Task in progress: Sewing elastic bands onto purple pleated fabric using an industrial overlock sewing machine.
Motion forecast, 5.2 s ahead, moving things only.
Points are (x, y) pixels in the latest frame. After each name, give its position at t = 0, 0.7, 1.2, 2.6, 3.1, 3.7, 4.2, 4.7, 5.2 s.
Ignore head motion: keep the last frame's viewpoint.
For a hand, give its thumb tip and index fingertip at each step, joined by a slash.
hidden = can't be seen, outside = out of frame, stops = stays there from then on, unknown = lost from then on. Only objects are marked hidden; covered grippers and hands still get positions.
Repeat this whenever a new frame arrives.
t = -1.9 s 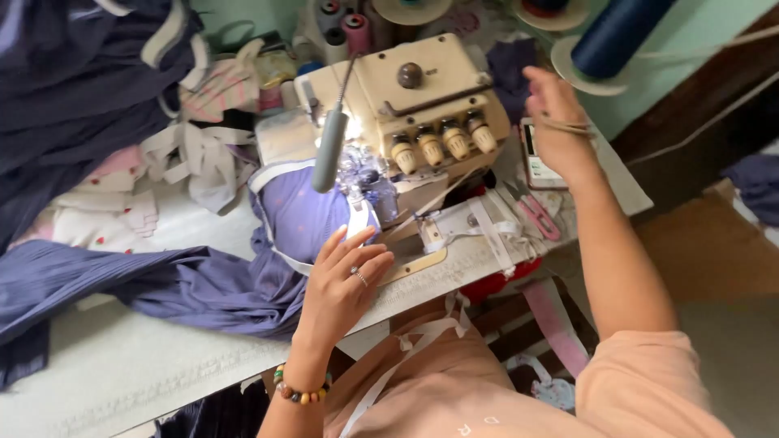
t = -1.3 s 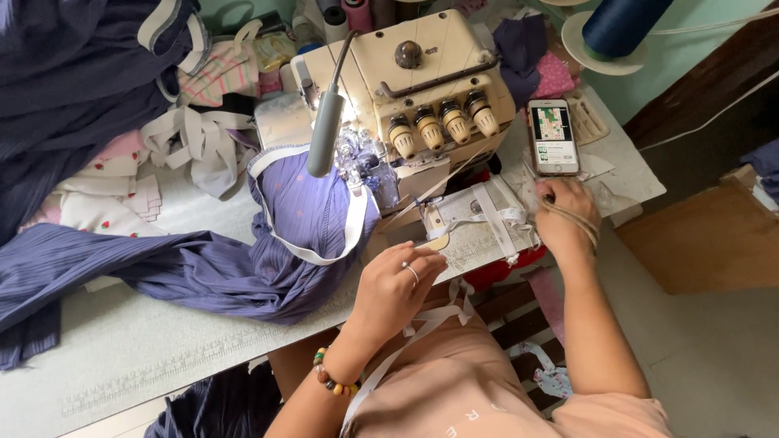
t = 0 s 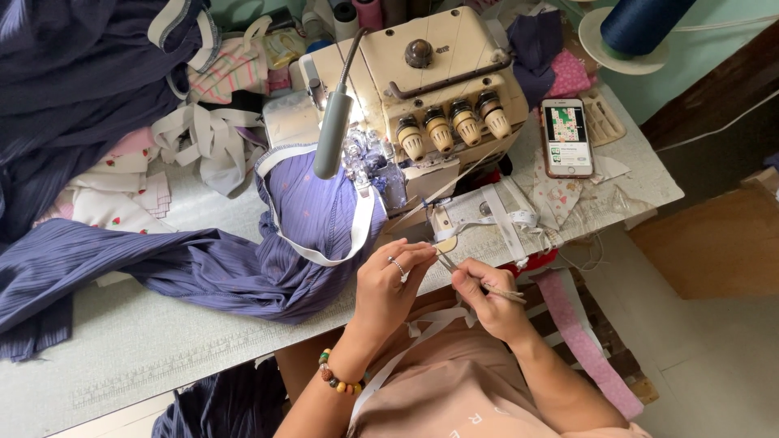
pink-handled thread snips: (475, 281) (467, 282) (529, 220) (538, 195) stops
black tweezers with a beige loop: hidden hidden hidden hidden (494, 253) (445, 314) (425, 320) (441, 302) (395, 213)
left hand: (433, 257)/(435, 255) (431, 258)/(432, 258) (431, 262)/(434, 259) (406, 270)/(405, 264) (408, 287)/(412, 293) (372, 293)/(378, 300) (365, 293)/(372, 299) (373, 290)/(350, 253) (303, 223)/(296, 208)
right hand: (454, 272)/(457, 296) (446, 270)/(447, 293) (505, 215)/(524, 214) (616, 144)/(623, 115) (550, 268)/(492, 243) (429, 315)/(433, 307) (406, 322)/(423, 320) (423, 302)/(444, 302) (380, 204)/(396, 214)

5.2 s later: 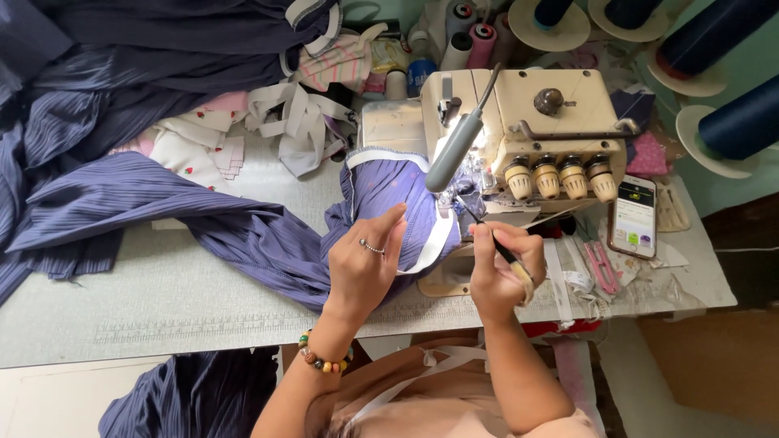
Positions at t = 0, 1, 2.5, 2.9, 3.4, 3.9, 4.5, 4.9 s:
black tweezers with a beige loop: (493, 240) (493, 218) (492, 218) (490, 215) (483, 222) (483, 223) (488, 235) (489, 230)
left hand: (396, 224)/(402, 208) (378, 222)/(381, 215) (387, 224)/(389, 218) (387, 224)/(389, 218) (386, 224)/(387, 217) (387, 224)/(387, 217) (389, 224)/(390, 217) (392, 223)/(393, 218)
right hand: (480, 227)/(493, 241) (484, 194)/(490, 212) (485, 194)/(483, 208) (484, 192)/(483, 205) (473, 192)/(479, 205) (474, 192)/(473, 207) (481, 206)/(479, 225) (487, 203)/(482, 220)

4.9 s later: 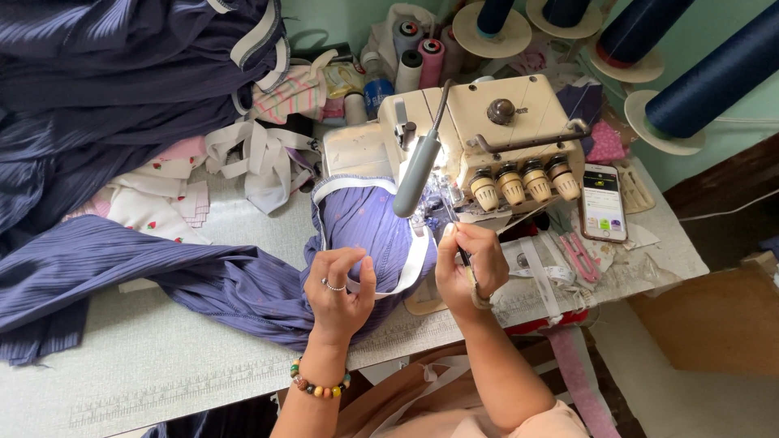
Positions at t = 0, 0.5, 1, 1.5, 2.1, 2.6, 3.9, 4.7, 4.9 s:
black tweezers with a beige loop: (461, 249) (494, 284) (471, 239) (472, 239) (468, 238) (464, 238) (435, 372) (465, 339) (451, 292)
left hand: (365, 255)/(365, 251) (437, 232)/(440, 226) (445, 266)/(448, 260) (443, 327)/(432, 329) (401, 327)/(396, 332) (376, 340)/(373, 342) (381, 326)/(389, 338) (379, 305)/(374, 282) (366, 281)/(362, 262)
right hand: (455, 224)/(453, 241) (480, 262)/(487, 279) (454, 219)/(465, 228) (454, 218)/(464, 223) (450, 222)/(460, 227) (445, 225)/(455, 228) (417, 373)/(435, 372) (441, 325)/(454, 330) (432, 275)/(445, 286)

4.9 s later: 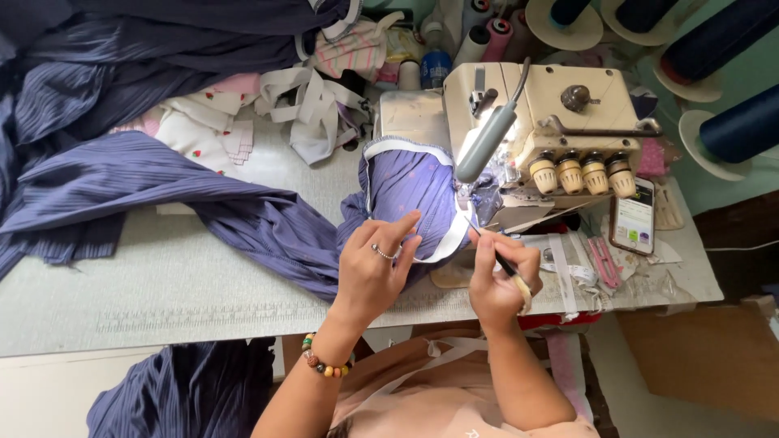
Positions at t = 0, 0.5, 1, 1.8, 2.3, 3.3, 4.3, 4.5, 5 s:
black tweezers with a beige loop: (499, 258) (477, 214) (474, 206) (472, 200) (457, 247) (449, 131) (445, 122) (444, 119) (374, 97)
left hand: (415, 235)/(420, 214) (382, 240)/(376, 238) (383, 242)/(377, 240) (386, 242)/(381, 240) (439, 269)/(455, 273) (431, 144)/(412, 154) (453, 158)/(434, 162) (446, 153)/(430, 160) (373, 124)/(356, 135)
right hand: (484, 239)/(493, 253) (478, 204)/(482, 214) (478, 200)/(480, 208) (472, 194)/(478, 205) (438, 284)/(449, 277) (447, 286)/(464, 279) (441, 283)/(453, 277) stops

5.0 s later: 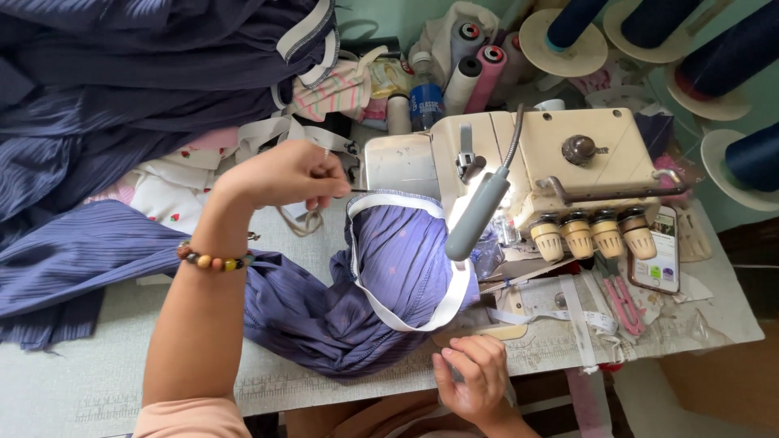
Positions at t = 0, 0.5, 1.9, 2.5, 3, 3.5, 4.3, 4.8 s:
black tweezers with a beige loop: (331, 191) (300, 182) hidden outside (698, 285) (700, 295) stops
purple pleated garment: (292, 304) (292, 304) (292, 304) (292, 304) (292, 304) (308, 316) (380, 431) (459, 420)
white elastic band loop: (450, 301) (450, 301) (450, 301) (450, 301) (450, 301) (450, 301) (450, 301) (428, 350)
left hand: (348, 191)/(330, 204) (314, 182)/(302, 199) (550, 424)/(556, 406) (464, 395)/(473, 382) (362, 353)/(363, 334) (319, 382)/(300, 285) outside/(412, 434) (390, 400)/(370, 412)
right hand: (438, 355)/(446, 353) (440, 345)/(460, 320) (527, 422)/(505, 388) outside (703, 289)/(726, 292) (489, 341)/(491, 340) outside outside/(534, 383)

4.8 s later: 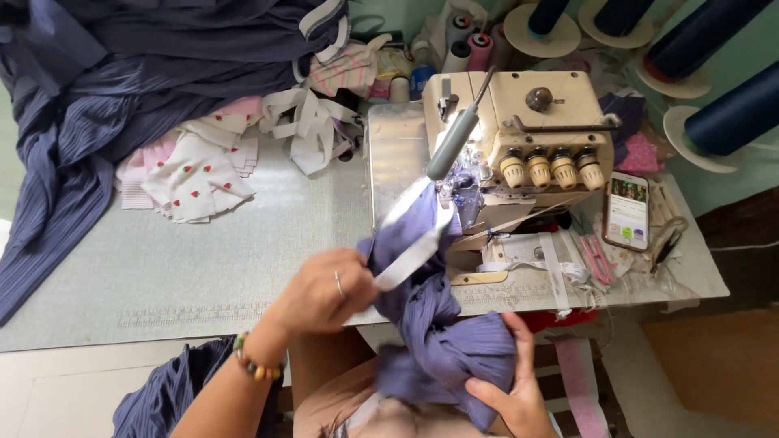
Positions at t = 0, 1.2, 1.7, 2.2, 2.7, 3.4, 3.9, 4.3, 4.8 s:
purple pleated garment: (432, 319) (319, 248) (334, 258) (318, 298) (326, 294) (349, 244) (348, 234) (336, 222) (324, 210)
white elastic band loop: (408, 260) (337, 280) (343, 262) (363, 344) (377, 317) (462, 303) (465, 304) (462, 290) (457, 263)
left hand: (373, 283)/(357, 295) (289, 305)/(299, 319) (269, 275)/(278, 296) outside outside (416, 253)/(440, 245) (401, 253)/(419, 249) (395, 236)/(420, 233) (405, 211)/(415, 209)
right hand: (470, 382)/(505, 312) (373, 271)/(386, 258) (468, 319)/(476, 311) (437, 307)/(428, 307) (397, 286)/(389, 282) (474, 337)/(476, 344) (473, 337)/(475, 341) (468, 324)/(473, 329) (455, 283)/(459, 288)

